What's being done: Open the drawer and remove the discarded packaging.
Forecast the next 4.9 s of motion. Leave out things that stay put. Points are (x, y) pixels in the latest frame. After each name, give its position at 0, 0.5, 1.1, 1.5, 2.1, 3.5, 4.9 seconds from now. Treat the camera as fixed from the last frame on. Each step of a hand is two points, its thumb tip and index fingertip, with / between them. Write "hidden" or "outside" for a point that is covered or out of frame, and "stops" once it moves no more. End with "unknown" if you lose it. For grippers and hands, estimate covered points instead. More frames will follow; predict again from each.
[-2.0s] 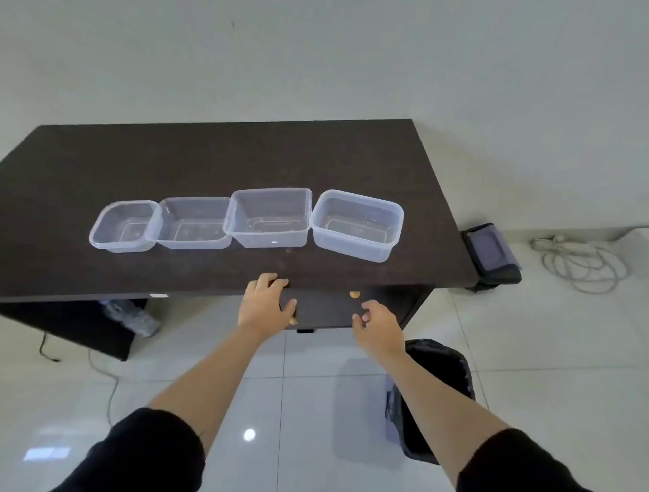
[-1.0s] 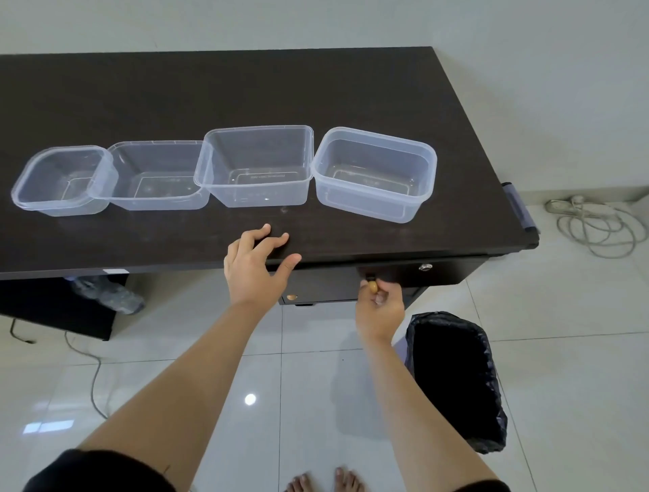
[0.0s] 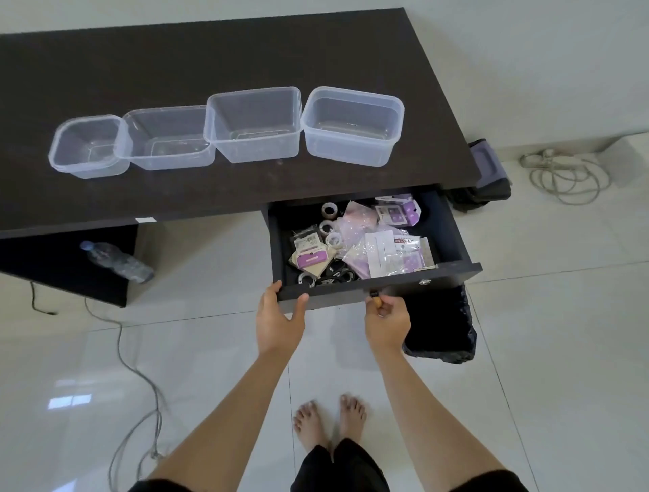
dark desk drawer: (367, 249) (370, 267) stops
bunch of clear plastic wrappers: (375, 251) (375, 251) (375, 251) (374, 277) (377, 276) (401, 249) (494, 292)
left hand: (304, 293)/(279, 280) (306, 338)/(279, 320) (315, 327)/(290, 307) (345, 286)/(309, 264) (372, 282)/(339, 257) (369, 259)/(364, 256) (485, 307)/(483, 306)
right hand: (373, 300)/(379, 299) (379, 338)/(384, 337) (398, 322)/(406, 321) (382, 277)/(409, 238) (395, 293)/(384, 251) (424, 238)/(424, 228) (503, 288)/(505, 282)

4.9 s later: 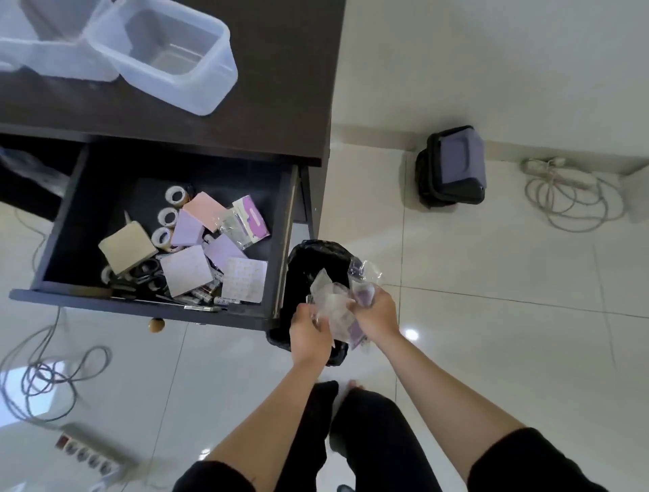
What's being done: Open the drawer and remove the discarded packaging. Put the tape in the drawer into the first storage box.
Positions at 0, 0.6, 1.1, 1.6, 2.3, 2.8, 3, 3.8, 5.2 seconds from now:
bunch of clear plastic wrappers: (343, 301) (321, 307) (305, 323) (305, 323) (305, 323) (305, 323) (305, 323) (305, 323) hidden
clear packet with purple header: (243, 222) (243, 222) (243, 222) (243, 222) (238, 221) (242, 205) (271, 214) (313, 307) hidden
left hand: (321, 315)/(319, 314) (315, 315)/(296, 297) (308, 353)/(297, 333) (158, 310)/(148, 297) (129, 287)/(83, 264) (135, 288)/(87, 270) (173, 300)/(125, 284) (233, 312)/(174, 294) (115, 250)/(109, 226)
right hand: (348, 300)/(356, 294) (325, 310)/(340, 288) (335, 325)/(335, 312) (249, 252)/(244, 245) (244, 235)/(249, 218) (251, 209)/(254, 194) (287, 218)/(288, 202) (329, 313)/(330, 291) (151, 246)/(155, 237)

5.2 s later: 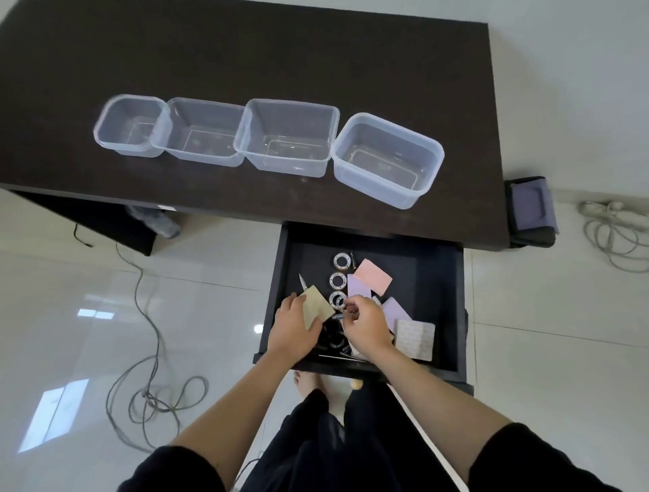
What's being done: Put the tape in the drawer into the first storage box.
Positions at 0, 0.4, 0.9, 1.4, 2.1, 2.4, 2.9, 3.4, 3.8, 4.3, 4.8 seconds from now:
small tape roll: (343, 261) (343, 261) (342, 264) (331, 268) (313, 268) (243, 248) (90, 201) (105, 111) (132, 122) stops
small tape roll: (338, 281) (338, 281) (338, 280) (333, 287) (320, 287) (252, 270) (99, 223) (109, 133) (140, 137) (125, 140) (125, 140)
pair of small tape rolls: (338, 299) (340, 297) (345, 294) (350, 296) (341, 282) (284, 261) (125, 208) (129, 114) (146, 117) (149, 131) (149, 131)
left hand: (319, 316)/(303, 293) (332, 282)/(334, 257) (334, 278)/(339, 261) (331, 280)/(329, 273) (314, 282)/(316, 274) (242, 259)/(244, 253) (78, 216)/(84, 205) (86, 118)/(94, 111) (108, 112)/(119, 100) (80, 147)/(90, 141) (147, 256)/(159, 249)
right hand: (346, 312)/(343, 302) (336, 297)/(349, 297) (338, 294)/(347, 289) (343, 297)/(347, 299) (334, 289)/(337, 293) (276, 267)/(279, 267) (110, 215)/(114, 211) (120, 114)/(123, 118) (137, 119)/(136, 105) (124, 142)/(118, 133) (182, 261)/(182, 252)

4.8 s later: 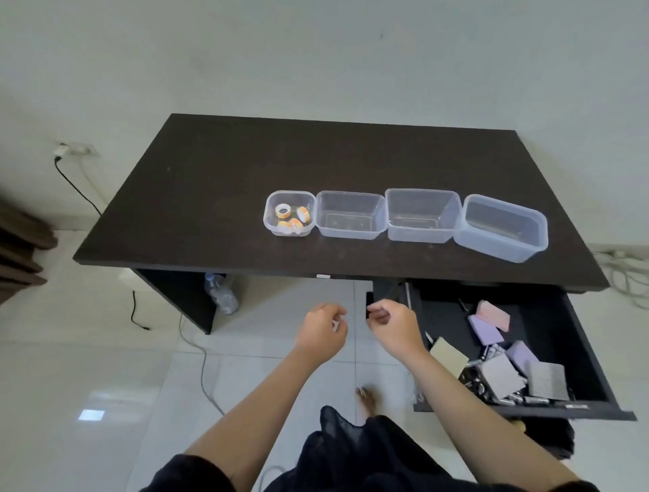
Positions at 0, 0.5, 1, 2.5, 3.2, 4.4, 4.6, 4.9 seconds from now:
small tape roll: (443, 387) (443, 387) hidden hidden hidden (467, 334) (441, 307) (364, 261)
pair of small tape rolls: hidden hidden hidden (476, 382) (481, 380) (482, 328) (456, 302) (382, 262)
yellow sticky note pad: (448, 358) (448, 358) (452, 355) (471, 339) stops
pale pink patterned note pad: (501, 375) (501, 375) (504, 368) (511, 359) stops
left hand: (343, 318)/(345, 311) (443, 352)/(442, 347) (461, 372)/(449, 364) (457, 387)/(458, 377) (453, 382)/(449, 381) (460, 331)/(461, 333) (434, 303)/(433, 303) (357, 259)/(358, 259)
right hand: (371, 319)/(367, 312) (475, 366)/(465, 361) (507, 388)/(492, 387) (493, 393)/(478, 381) (488, 381)/(499, 383) (492, 332)/(493, 330) (464, 306)/(463, 303) (386, 268)/(386, 260)

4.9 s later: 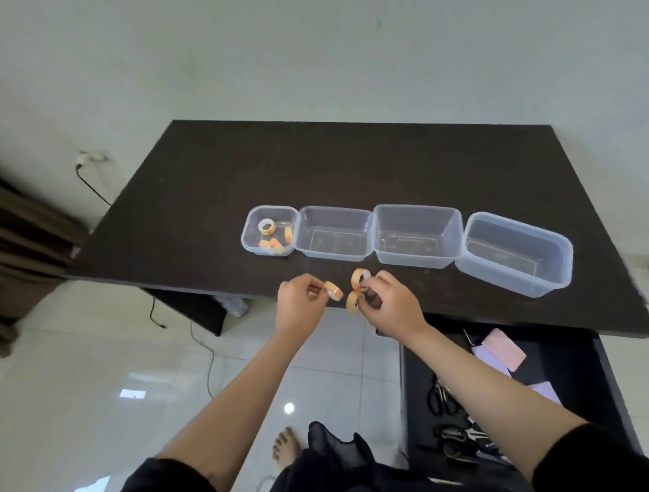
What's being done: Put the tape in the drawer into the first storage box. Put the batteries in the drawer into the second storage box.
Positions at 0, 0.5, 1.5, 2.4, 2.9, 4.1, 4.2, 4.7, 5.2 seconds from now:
small tape roll: (333, 291) (256, 229) (262, 236) (262, 236) (262, 236) hidden hidden hidden hidden
pair of small tape rolls: (358, 290) (277, 237) (281, 231) stops
yellow sticky note pad: (465, 380) (465, 380) (465, 380) (465, 380) (465, 380) (464, 377) (460, 376) (438, 361) (438, 362)
pale pink patterned note pad: (513, 408) (513, 408) (513, 408) (513, 408) (516, 401) (550, 385) (553, 383) (591, 362) (632, 352)
left hand: (324, 289)/(325, 289) (240, 227)/(246, 229) (252, 241)/(256, 226) (403, 359)/(408, 349) (456, 400)/(447, 381) (469, 403)/(454, 375) (465, 401)/(448, 374) (448, 386)/(429, 364) (500, 388)/(486, 358)
right hand: (358, 300)/(360, 290) (272, 239)/(275, 229) (278, 231)/(277, 223) (424, 378)/(420, 367) (509, 415)/(502, 400) (498, 410)/(508, 371) (501, 408)/(507, 370) (531, 388)/(542, 362) (550, 444)/(559, 446)

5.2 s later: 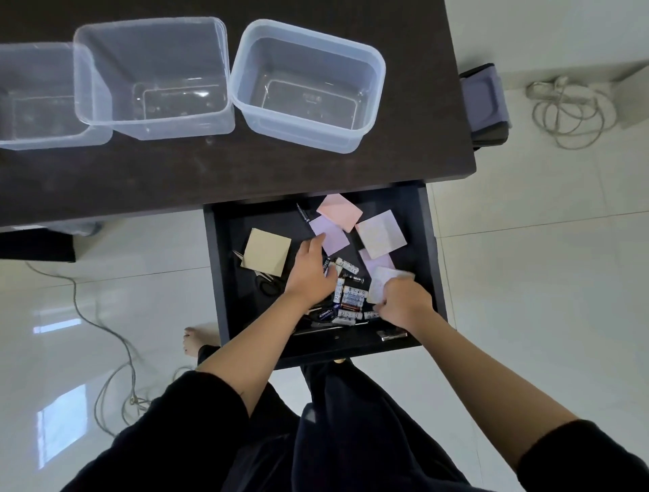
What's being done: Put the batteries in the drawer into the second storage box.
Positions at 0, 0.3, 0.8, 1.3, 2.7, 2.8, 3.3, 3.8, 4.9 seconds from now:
white patterned note pad: (389, 283) (388, 286) (389, 267) (385, 232) stops
purple sticky note pad: (330, 233) (345, 219) (339, 211) stops
pink sticky note pad: (340, 211) (358, 202) (358, 200) hidden hidden hidden hidden hidden hidden
purple sticky note pad: (376, 262) (376, 262) (370, 257) (360, 225) stops
handful of batteries: (327, 278) (327, 278) (327, 278) (313, 285) (309, 306) (306, 300) (287, 280) (332, 293) (89, 211)
handful of batteries: (352, 296) (352, 296) (352, 296) (352, 296) (353, 305) (355, 302) (338, 265) (377, 286) (118, 200)
black-handled scissors: (298, 319) (298, 319) (298, 319) hidden hidden (314, 320) (303, 287) (312, 274) hidden
left hand: (332, 264)/(322, 233) (332, 255)/(335, 223) (321, 263)/(323, 239) (317, 292)/(315, 267) (315, 320)/(316, 315) (312, 313)/(313, 307) (290, 291)/(300, 281) (328, 306)/(335, 299) (57, 215)/(68, 210)
right hand: (378, 301)/(387, 299) (389, 301)/(386, 292) (382, 288)/(382, 258) (369, 266)/(375, 256) (351, 323)/(345, 311) (349, 321)/(345, 308) (328, 284)/(326, 272) (364, 303)/(365, 292) (83, 217)/(78, 199)

